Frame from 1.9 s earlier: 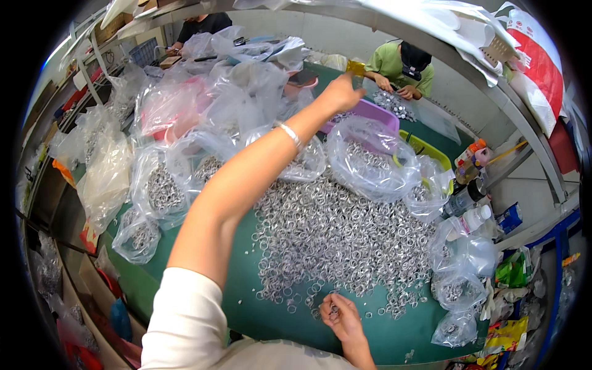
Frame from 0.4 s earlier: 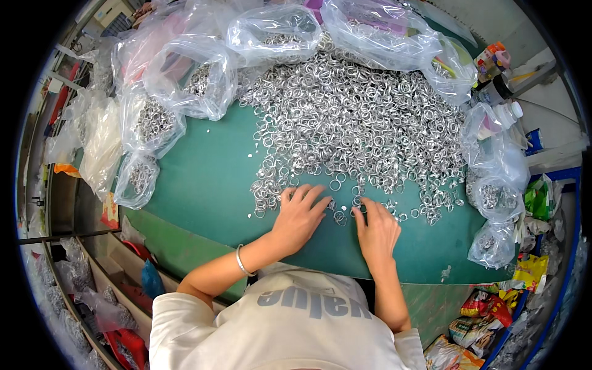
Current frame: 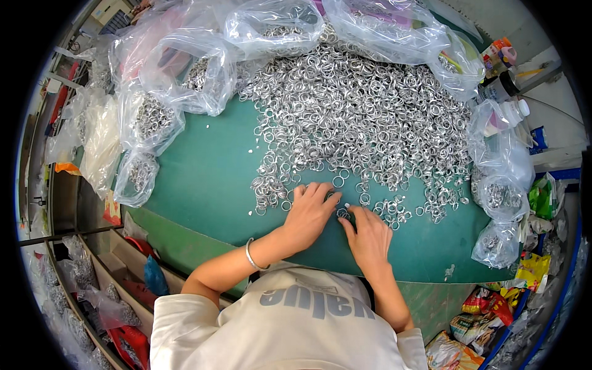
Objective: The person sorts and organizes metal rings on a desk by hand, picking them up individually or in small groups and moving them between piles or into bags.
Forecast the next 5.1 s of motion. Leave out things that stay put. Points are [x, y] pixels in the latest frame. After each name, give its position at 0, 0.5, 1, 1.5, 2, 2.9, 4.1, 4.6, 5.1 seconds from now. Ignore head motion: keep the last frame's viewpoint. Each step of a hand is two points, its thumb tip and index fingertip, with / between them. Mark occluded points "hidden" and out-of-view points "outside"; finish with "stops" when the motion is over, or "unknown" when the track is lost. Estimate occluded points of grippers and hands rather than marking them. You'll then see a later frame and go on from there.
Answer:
bunch of silver metal rings: hidden [391, 227] [405, 237] hidden hidden hidden [424, 213] [422, 209] [429, 207]
left hand: [329, 211]/[338, 196] [321, 234]/[333, 218] [325, 225]/[334, 207] [339, 187]/[352, 160] [325, 217]/[342, 200] [339, 183]/[347, 178] [354, 212]/[365, 199] [368, 180]/[373, 168] [352, 186]/[363, 170]
right hand: [350, 218]/[356, 210] [383, 229]/[391, 220] [413, 225]/[402, 221] [383, 187]/[392, 173] [383, 196]/[391, 180] [377, 194]/[379, 188] [407, 204]/[408, 202] [414, 201]/[422, 194] [431, 201]/[426, 187]

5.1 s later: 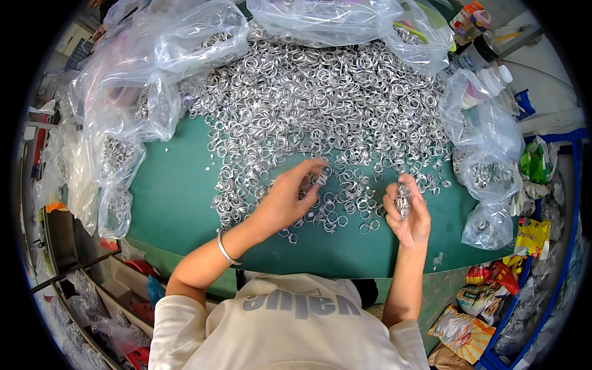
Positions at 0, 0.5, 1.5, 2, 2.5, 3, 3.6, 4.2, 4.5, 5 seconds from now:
bunch of silver metal rings: [402, 201] [388, 194] [394, 204] [369, 186] [385, 208] [379, 224] [369, 213] [378, 211] [386, 213] hidden
small bunch of silver metal rings: [310, 181] [319, 176] [337, 167] [339, 177] [334, 191] [348, 193] [343, 199] hidden hidden hidden
left hand: [315, 187]/[324, 169] [349, 188]/[356, 173] [352, 173]/[350, 171] [341, 173]/[344, 175] [341, 179]/[349, 184] [341, 195]/[345, 190] [340, 198]/[342, 197] outside [286, 21]/[289, 13] [286, 195]/[283, 181]
right hand: [404, 194]/[397, 178] [371, 184]/[373, 180] [383, 194]/[387, 189] [362, 180]/[366, 179] [370, 192]/[367, 189] [370, 195]/[361, 194] [354, 187]/[349, 187] [366, 179]/[360, 183] [388, 182]/[378, 201] [326, 181]/[326, 167]

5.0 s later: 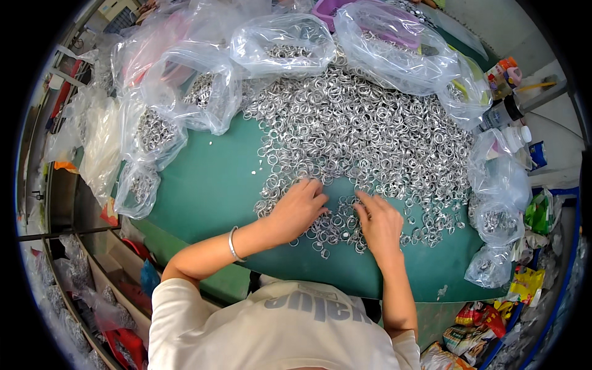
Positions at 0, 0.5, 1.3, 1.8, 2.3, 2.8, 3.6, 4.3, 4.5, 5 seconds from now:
bunch of silver metal rings: hidden hidden hidden hidden hidden [336, 234] [337, 214] [342, 202] [340, 206] [335, 196]
handful of silver metal rings: hidden hidden hidden hidden hidden [271, 225] [262, 213] [256, 193] [261, 205] [247, 211]
left hand: [323, 213]/[323, 199] [314, 233]/[326, 215] [272, 226]/[273, 213] [271, 219]/[271, 200] [286, 217]/[287, 198] [282, 228]/[281, 212] [253, 215]/[269, 206] [265, 193]/[266, 192] [261, 208]/[265, 199] [252, 193]/[263, 192]
right hand: [361, 206]/[364, 194] [367, 220]/[370, 214] [357, 232]/[359, 230] [336, 230]/[338, 219] [314, 219]/[313, 204] [319, 230]/[322, 215] [320, 205]/[316, 202] [326, 192]/[329, 198] [334, 184]/[339, 195] [319, 192]/[322, 191]

